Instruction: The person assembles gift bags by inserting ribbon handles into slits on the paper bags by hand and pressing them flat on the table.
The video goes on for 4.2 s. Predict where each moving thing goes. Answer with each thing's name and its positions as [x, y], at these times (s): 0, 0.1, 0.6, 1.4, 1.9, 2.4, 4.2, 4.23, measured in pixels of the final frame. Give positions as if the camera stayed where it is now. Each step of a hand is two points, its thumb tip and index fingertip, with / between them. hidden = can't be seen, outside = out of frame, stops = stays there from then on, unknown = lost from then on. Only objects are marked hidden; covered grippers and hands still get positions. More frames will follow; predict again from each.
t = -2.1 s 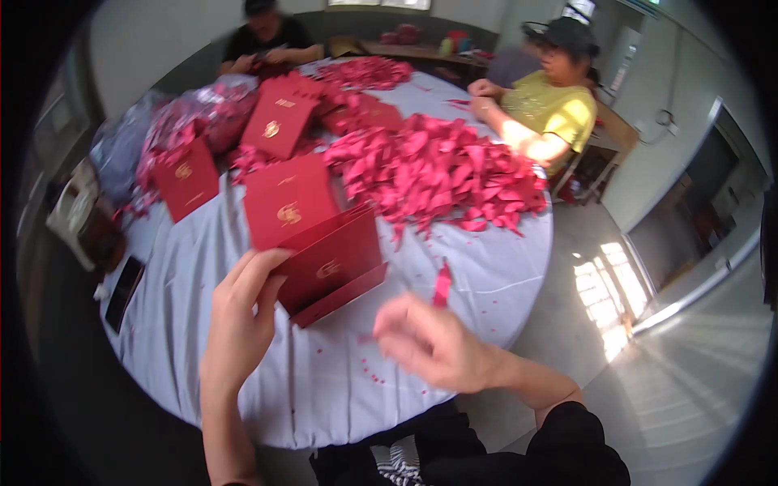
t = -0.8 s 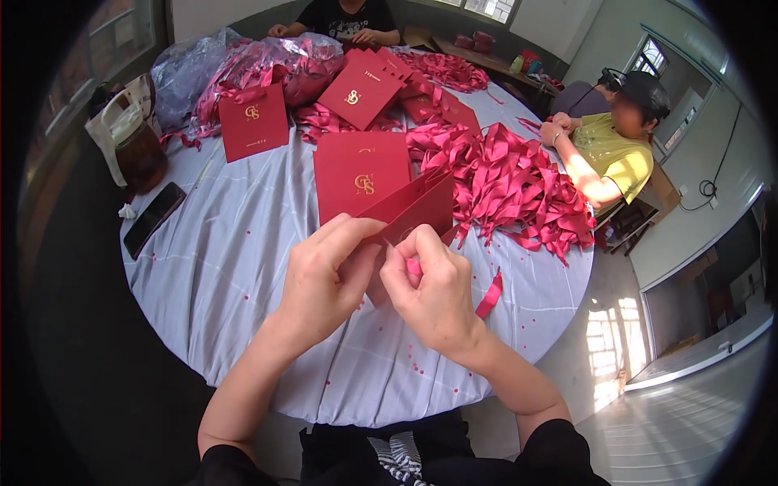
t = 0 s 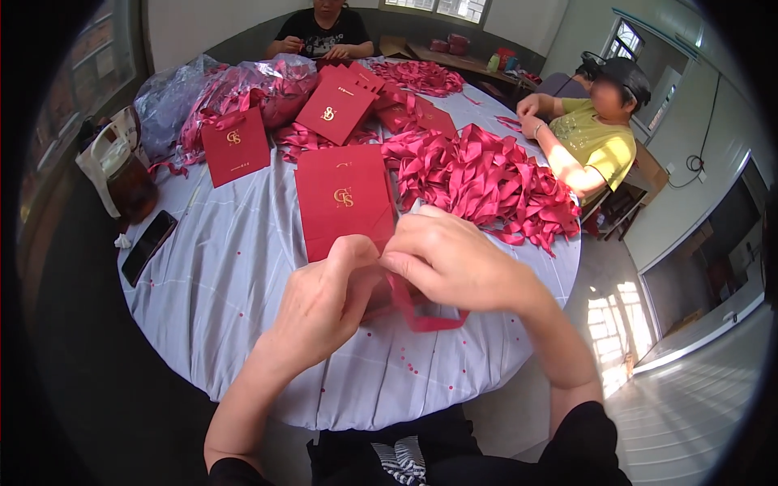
red paper gift bag with gold logo: [395, 286] [403, 289] [410, 281] [418, 279] [412, 279] [417, 266] stops
pink satin ribbon handle: [425, 323] [434, 325] [443, 318] [389, 279] [393, 280] [413, 285] [420, 298] [421, 297]
left hand: [369, 279]/[370, 253] [371, 282]/[369, 255] [385, 296]/[377, 278] [386, 292]/[379, 284] [380, 287]/[375, 281] [373, 275]/[380, 257] [407, 246]/[417, 234] [407, 246]/[417, 235]
right hand: [392, 266]/[399, 266] [394, 258]/[404, 264] [382, 251]/[384, 255] [337, 163]/[336, 172] [411, 179]/[415, 182] [455, 306]/[462, 297] [439, 263]/[432, 270] [437, 263]/[431, 269]

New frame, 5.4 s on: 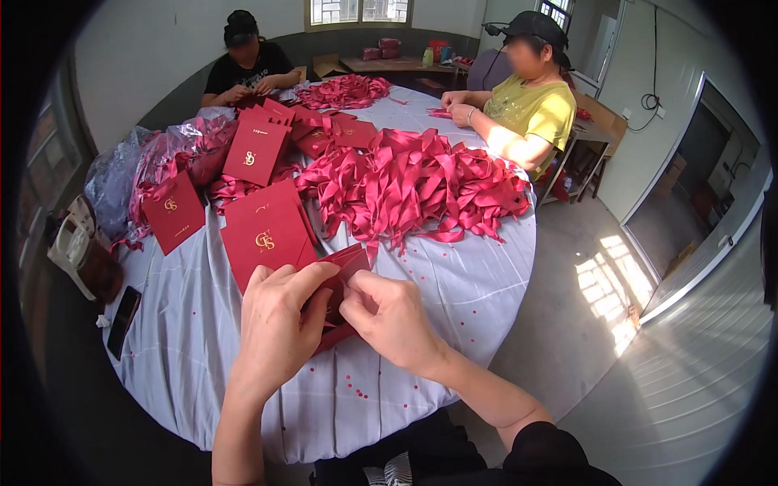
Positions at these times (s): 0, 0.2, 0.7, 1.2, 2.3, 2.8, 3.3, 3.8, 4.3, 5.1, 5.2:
red paper gift bag with gold logo: [337, 298] [333, 298] [343, 297] [352, 305] [364, 300] [360, 300] [364, 301] [363, 303] [360, 302] [320, 308] [319, 311]
pink satin ribbon handle: [344, 326] [347, 331] [352, 320] [379, 322] [346, 247] [341, 252] [346, 246] [346, 242] [348, 240] [321, 292] [318, 296]
left hand: [322, 292]/[330, 273] [322, 292]/[331, 273] [328, 300]/[332, 276] [331, 307]/[330, 293] [334, 310]/[335, 304] [339, 305]/[337, 297] [337, 306]/[335, 303] [339, 303]/[335, 302] [343, 302]/[337, 305] [248, 275]/[251, 289] [262, 273]/[263, 290]
right hand: [350, 294]/[358, 299] [348, 294]/[355, 301] [360, 280]/[368, 268] [348, 279]/[357, 279] [340, 166]/[330, 180] [349, 264]/[322, 257] [328, 238]/[327, 250] [343, 281]/[337, 273] [339, 264]/[333, 254] [353, 269]/[346, 249] [351, 270]/[344, 252]

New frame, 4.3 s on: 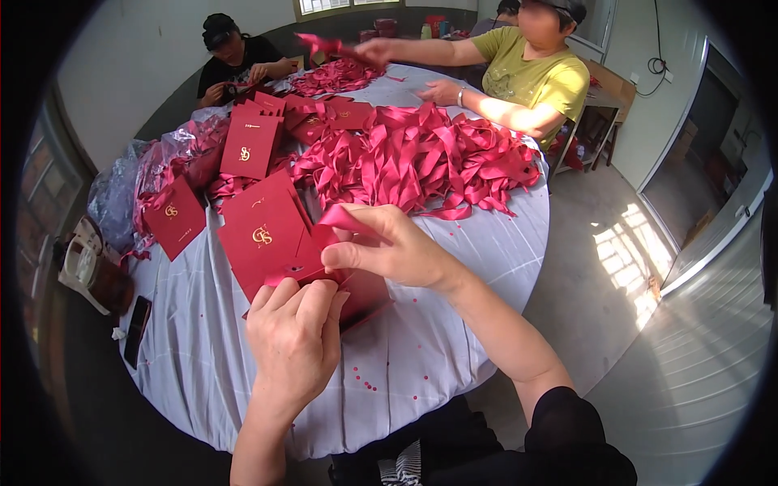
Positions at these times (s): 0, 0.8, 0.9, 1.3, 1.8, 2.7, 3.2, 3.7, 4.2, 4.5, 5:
red paper gift bag with gold logo: [353, 295] [308, 306] [307, 309] [311, 323] [333, 340] [337, 379] [337, 379] [337, 379] [337, 379] [337, 379] [356, 377]
pink satin ribbon handle: [334, 228] [310, 287] [310, 291] [306, 285] [314, 293] [326, 325] [318, 341] [318, 341] [317, 347] [323, 346] [343, 300]
left hand: [337, 295]/[330, 299] [237, 276]/[246, 288] [252, 272]/[259, 288] [270, 249]/[270, 259] [266, 271]/[270, 288] [289, 282]/[282, 278] [386, 376]/[391, 335] [403, 396]/[405, 335] [405, 393]/[404, 336] [404, 397]/[406, 339] [336, 327]/[334, 320]
right hand: [328, 256]/[322, 244] [345, 259]/[335, 238] [343, 261]/[334, 241] [346, 253]/[336, 244] [335, 251]/[331, 262] [339, 288]/[341, 276] [354, 279]/[355, 263] [306, 316]/[320, 302] [298, 320]/[309, 307] [297, 305]/[300, 289] [374, 321]/[382, 308]

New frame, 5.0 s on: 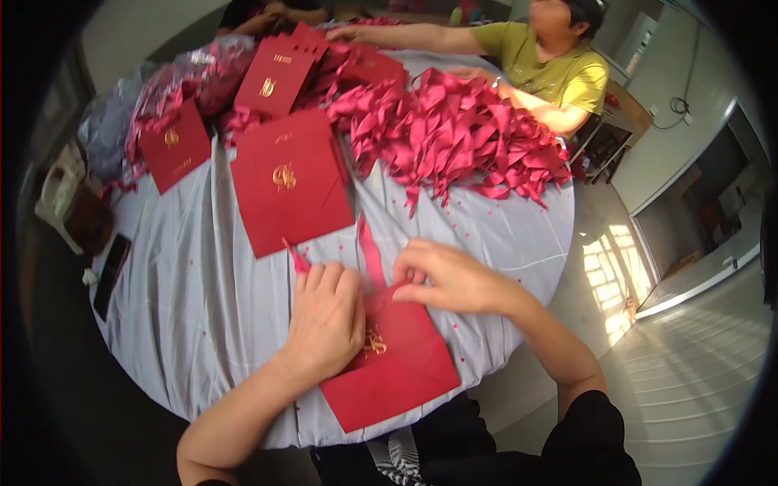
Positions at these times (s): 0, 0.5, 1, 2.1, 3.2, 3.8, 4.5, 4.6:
red paper gift bag with gold logo: [383, 356] [373, 376] [237, 351] [368, 283] [353, 278] [326, 245] [294, 252] [290, 254]
pink satin ribbon handle: [368, 267] [360, 283] [232, 231] [324, 199] [306, 207] [267, 187] [263, 178] [261, 179]
left hand: [356, 296]/[356, 289] [336, 282]/[334, 298] [227, 229]/[264, 274] [285, 256]/[290, 230] [262, 280]/[261, 269] [254, 254]/[249, 252] [251, 239]/[256, 225] [252, 239]/[257, 226]
right hand: [400, 295]/[408, 281] [383, 273]/[374, 283] [291, 307]/[289, 288] [379, 258]/[360, 224] [358, 274]/[353, 252] [450, 194]/[458, 188] [309, 241]/[309, 238] [307, 242]/[307, 239]

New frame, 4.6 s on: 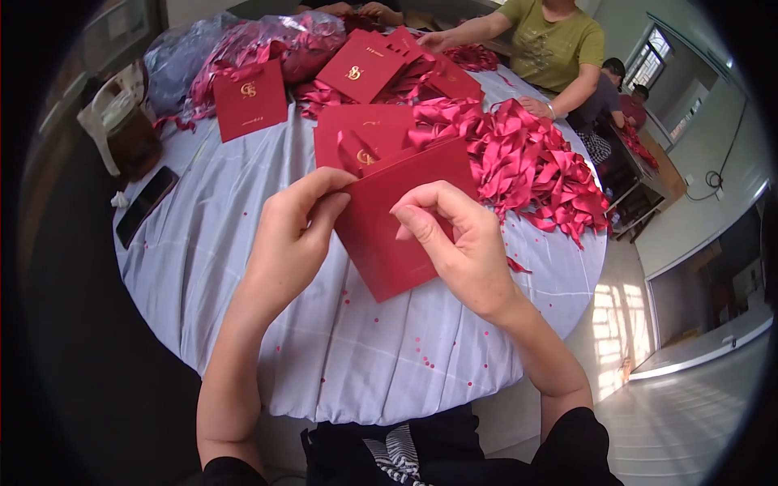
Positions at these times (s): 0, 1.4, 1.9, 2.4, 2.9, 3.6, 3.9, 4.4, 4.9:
red paper gift bag with gold logo: [397, 220] [431, 202] [431, 209] [431, 210] [430, 221] [435, 235] [444, 232] [439, 234] [432, 231]
pink satin ribbon handle: [361, 148] [379, 164] [382, 172] [381, 177] [388, 179] [393, 185] [396, 185] [395, 187] [388, 185]
pink satin ribbon handle: [456, 237] [456, 257] [461, 262] [466, 262] [467, 259] [468, 261] [467, 258] [469, 259] [454, 249]
left hand: [342, 200]/[348, 189] [378, 231]/[386, 208] [383, 237]/[387, 211] [383, 238]/[387, 213] [388, 240]/[393, 213] [385, 244]/[391, 219] [387, 240]/[389, 221] [389, 241]/[392, 222] [388, 246]/[398, 218]
right hand: [406, 215]/[403, 213] [407, 232]/[420, 232] [405, 235]/[414, 233] [402, 235]/[412, 232] [410, 237]/[424, 230] [411, 241]/[421, 234] [416, 235]/[428, 231] [415, 242]/[430, 237] [415, 240]/[429, 217]

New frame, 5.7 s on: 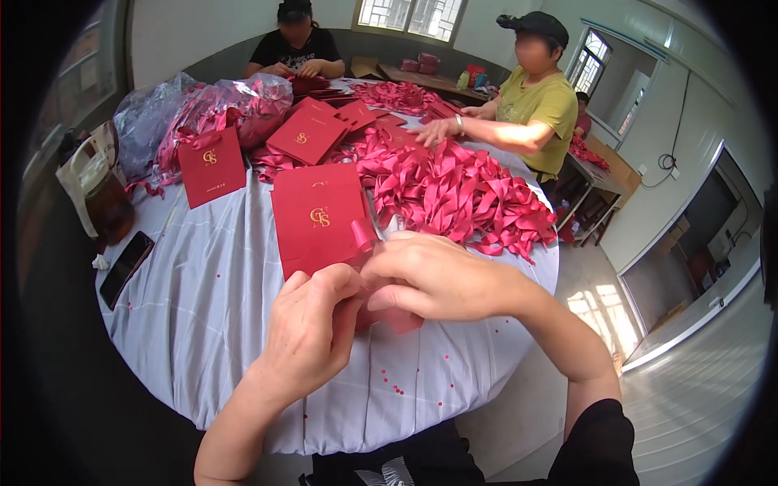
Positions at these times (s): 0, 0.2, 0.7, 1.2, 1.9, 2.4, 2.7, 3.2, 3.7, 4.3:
red paper gift bag with gold logo: [377, 304] [393, 306] [397, 300] [398, 308] [398, 305] [404, 291] [405, 290] [373, 290] [350, 288] [355, 286]
pink satin ribbon handle: [362, 237] [364, 237] [349, 227] [346, 237] [337, 233] hidden hidden hidden [355, 223] [354, 223]
pink satin ribbon handle: [401, 318] [415, 326] [427, 333] [429, 333] [423, 313] [389, 318] [377, 319] [378, 300] [362, 269] [387, 253]
left hand: [346, 296]/[351, 280] [351, 308]/[355, 288] [370, 321]/[370, 306] [363, 314]/[364, 302] [366, 320]/[365, 307] [372, 323]/[374, 316] [375, 322]/[379, 317] [345, 291]/[332, 279] [311, 260]/[299, 257] [314, 239]/[311, 230]
right hand: [378, 296]/[372, 283] [376, 290]/[376, 288] [364, 272]/[368, 280] [376, 291]/[375, 293] [364, 270]/[365, 277] [318, 201]/[310, 219] [309, 187]/[300, 204] [397, 241]/[406, 235] [403, 278]/[401, 280] [437, 245]/[432, 235]

